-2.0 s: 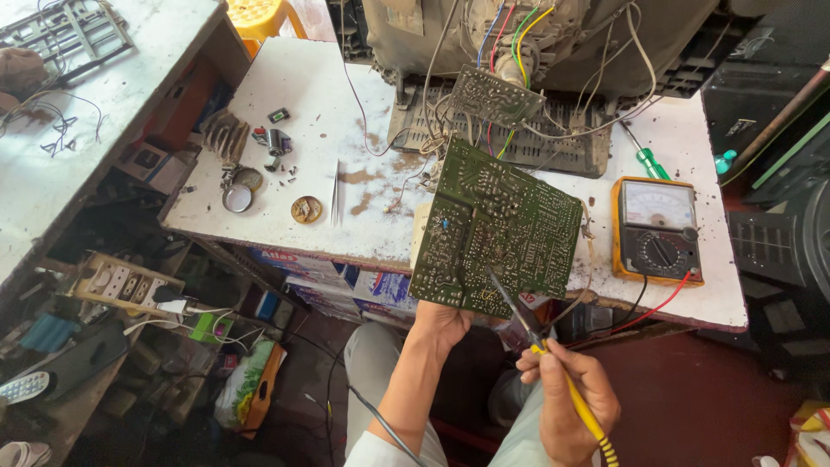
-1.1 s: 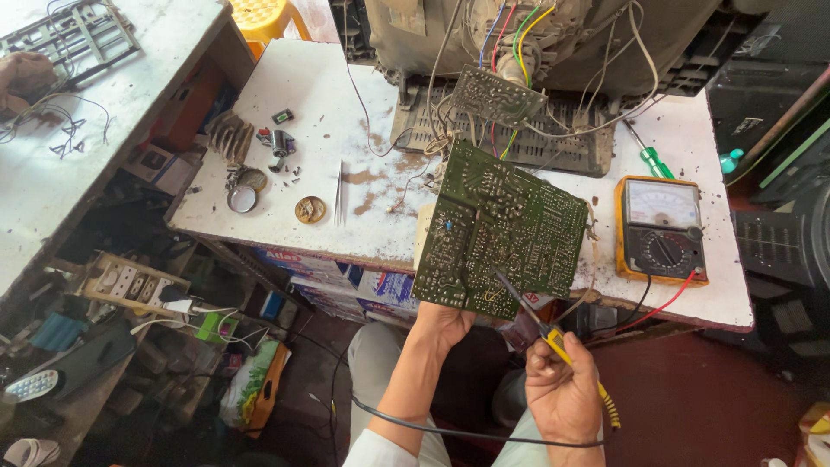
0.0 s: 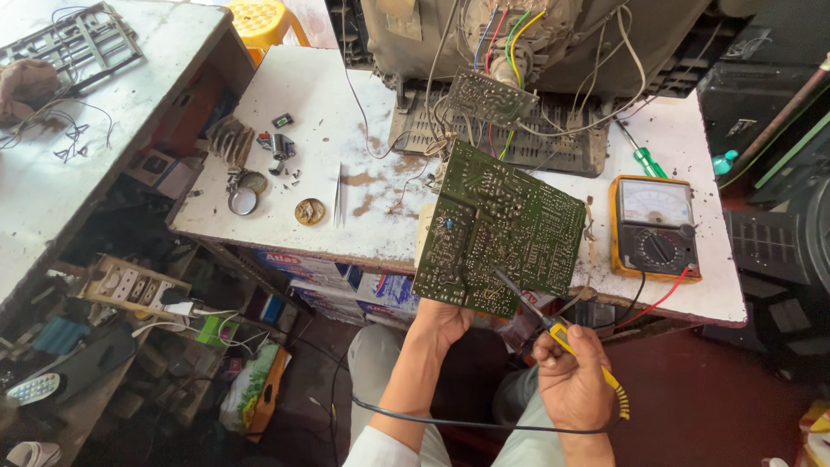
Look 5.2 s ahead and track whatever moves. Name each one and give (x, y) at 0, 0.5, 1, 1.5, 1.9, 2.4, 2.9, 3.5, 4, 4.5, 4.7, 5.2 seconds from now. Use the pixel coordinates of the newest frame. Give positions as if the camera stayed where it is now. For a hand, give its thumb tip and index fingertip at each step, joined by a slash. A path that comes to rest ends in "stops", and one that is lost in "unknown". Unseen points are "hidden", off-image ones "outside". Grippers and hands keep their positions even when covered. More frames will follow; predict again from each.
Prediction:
yellow-handled soldering iron: (560, 333) (555, 341) (593, 355) (599, 355) (556, 340) (552, 341) (545, 344) (563, 356) (574, 325) (537, 270) (535, 267) (579, 332)
right hand: (578, 333)/(567, 334) (572, 341)/(562, 333) (619, 361)/(609, 359) (618, 355)/(602, 352) (576, 339)/(561, 335) (570, 341)/(555, 339) (563, 345)/(550, 337) (582, 357)/(570, 352) (548, 333)/(552, 321) (496, 279)/(513, 262) (499, 274)/(509, 260) (572, 349)/(577, 322)

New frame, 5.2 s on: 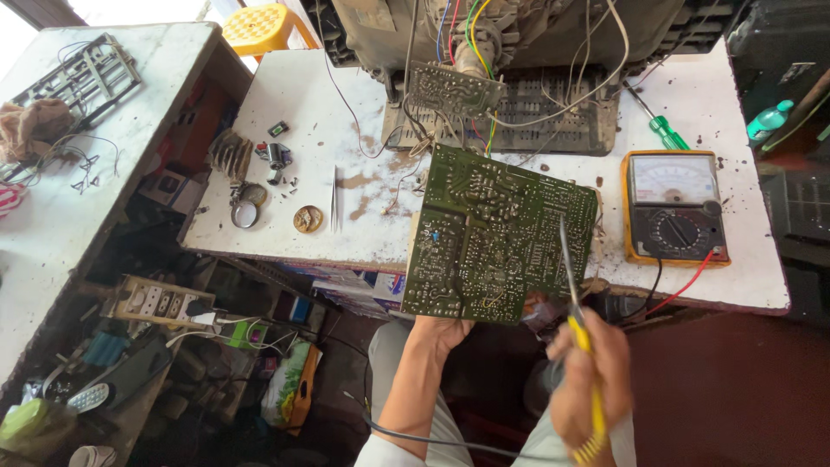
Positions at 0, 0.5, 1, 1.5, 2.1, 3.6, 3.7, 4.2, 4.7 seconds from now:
yellow-handled soldering iron: (580, 332) (547, 365) (543, 359) (544, 360) (544, 359) (552, 362) stops
right hand: (573, 351)/(577, 322) (570, 375)/(558, 353) (566, 365)/(551, 346) (567, 367)/(550, 346) (568, 367)/(551, 347) (575, 373)/(558, 352) stops

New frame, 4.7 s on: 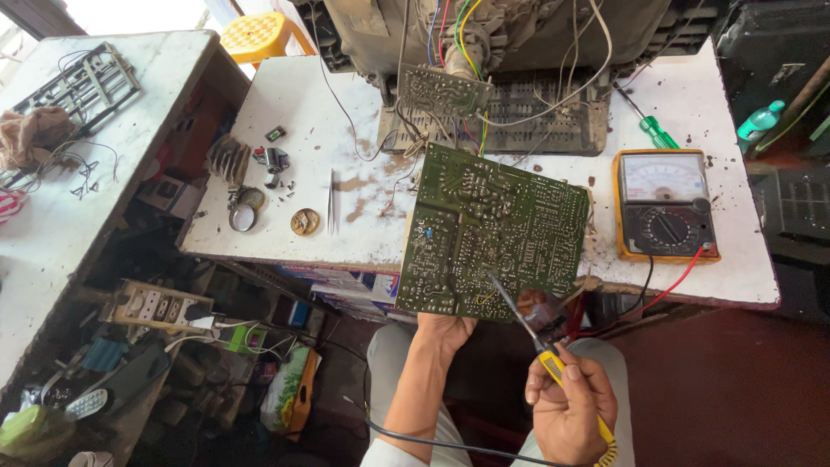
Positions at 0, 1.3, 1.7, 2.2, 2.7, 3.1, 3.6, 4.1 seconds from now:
yellow-handled soldering iron: (551, 365) (543, 358) (529, 371) (536, 370) (531, 361) stops
right hand: (576, 373)/(559, 353) (565, 365)/(548, 348) (547, 378)/(534, 361) (554, 378)/(543, 359) (551, 368)/(536, 352) (553, 365)/(536, 351) (550, 366)/(535, 353) (547, 370)/(533, 357)

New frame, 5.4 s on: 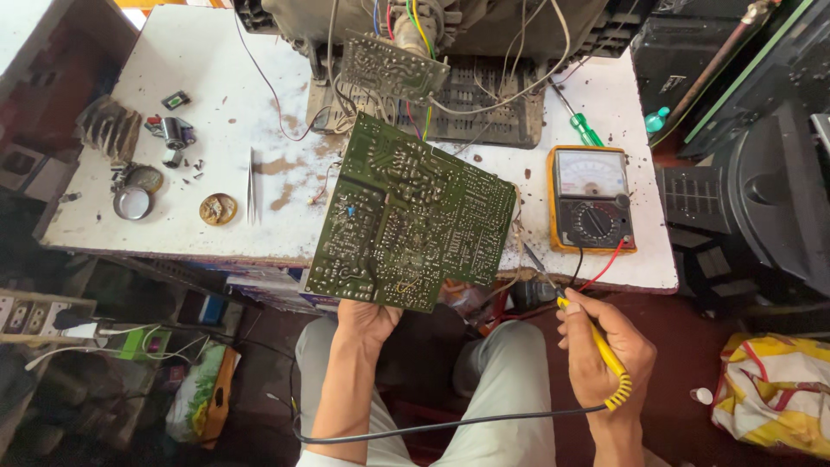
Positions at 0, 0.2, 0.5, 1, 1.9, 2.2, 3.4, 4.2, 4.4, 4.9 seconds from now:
yellow-handled soldering iron: (571, 309) (572, 310) (575, 312) (568, 305) (490, 340) (485, 335) (489, 332) (483, 335) stops
right hand: (573, 306)/(570, 290) (579, 307)/(575, 292) (584, 309)/(578, 297) (578, 301)/(572, 289) (513, 342)/(497, 329) (507, 336)/(493, 324) (511, 332)/(491, 324) (500, 337)/(488, 324) stops

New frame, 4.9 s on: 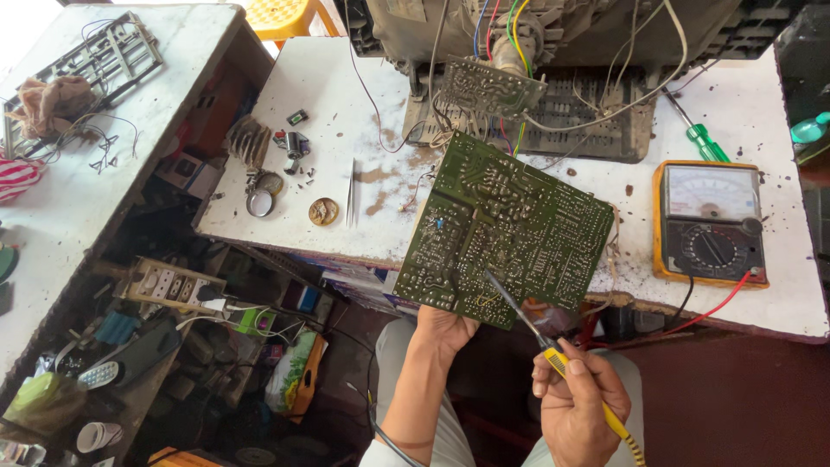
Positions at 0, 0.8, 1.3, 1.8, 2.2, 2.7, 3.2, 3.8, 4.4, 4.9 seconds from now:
yellow-handled soldering iron: (556, 359) (557, 362) (585, 373) (570, 363) (561, 360) (553, 363) (557, 363) (536, 381) (534, 379) (541, 374)
right hand: (578, 367)/(567, 349) (581, 366)/(565, 351) (612, 379)/(589, 366) (594, 369)/(577, 354) (582, 368)/(571, 349) (567, 370)/(563, 351) (573, 372)/(567, 351) (530, 380)/(537, 359) (526, 377)/(533, 356) (540, 379)/(542, 358)

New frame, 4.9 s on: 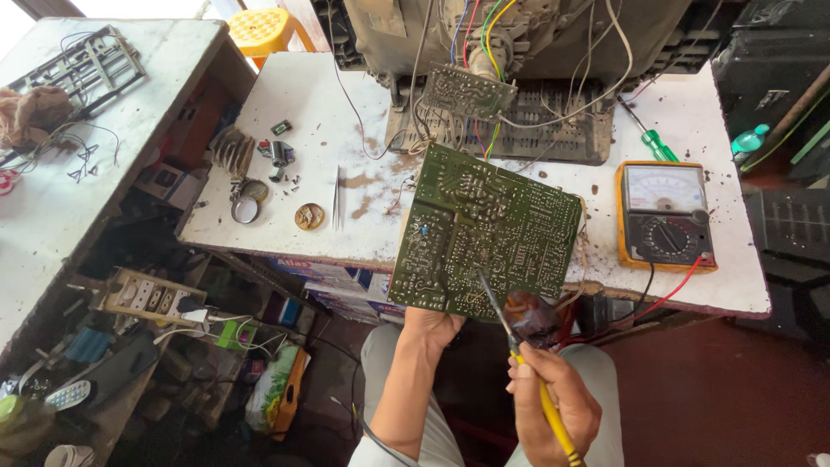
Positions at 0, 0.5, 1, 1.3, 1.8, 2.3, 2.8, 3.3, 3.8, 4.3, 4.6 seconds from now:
large green circuit board: (486, 235) (485, 234) (483, 234) (483, 234) (486, 235) (489, 233) (490, 232) (487, 231) (484, 227) (487, 218) (494, 214)
yellow-handled soldering iron: (524, 362) (534, 355) (537, 351) (538, 350) (539, 350) (540, 350) (542, 351) (692, 371) (634, 366) (549, 300) (567, 297)
left hand: (451, 267)/(455, 256) (449, 267)/(454, 257) (448, 265)/(454, 257) (448, 267)/(454, 260) (448, 270)/(454, 260) (453, 270)/(458, 261) (455, 266)/(459, 256) (456, 263)/(465, 254) (447, 261)/(459, 251) (467, 341)/(462, 327) outside
right hand: (523, 367)/(524, 347) (549, 359)/(542, 342) (555, 356)/(542, 340) (557, 356)/(544, 339) (556, 352)/(543, 338) (556, 351)/(543, 339) (562, 356)/(552, 340) (705, 376)/(682, 369) (620, 386)/(615, 368) (507, 308)/(528, 311) (519, 308)/(542, 316)

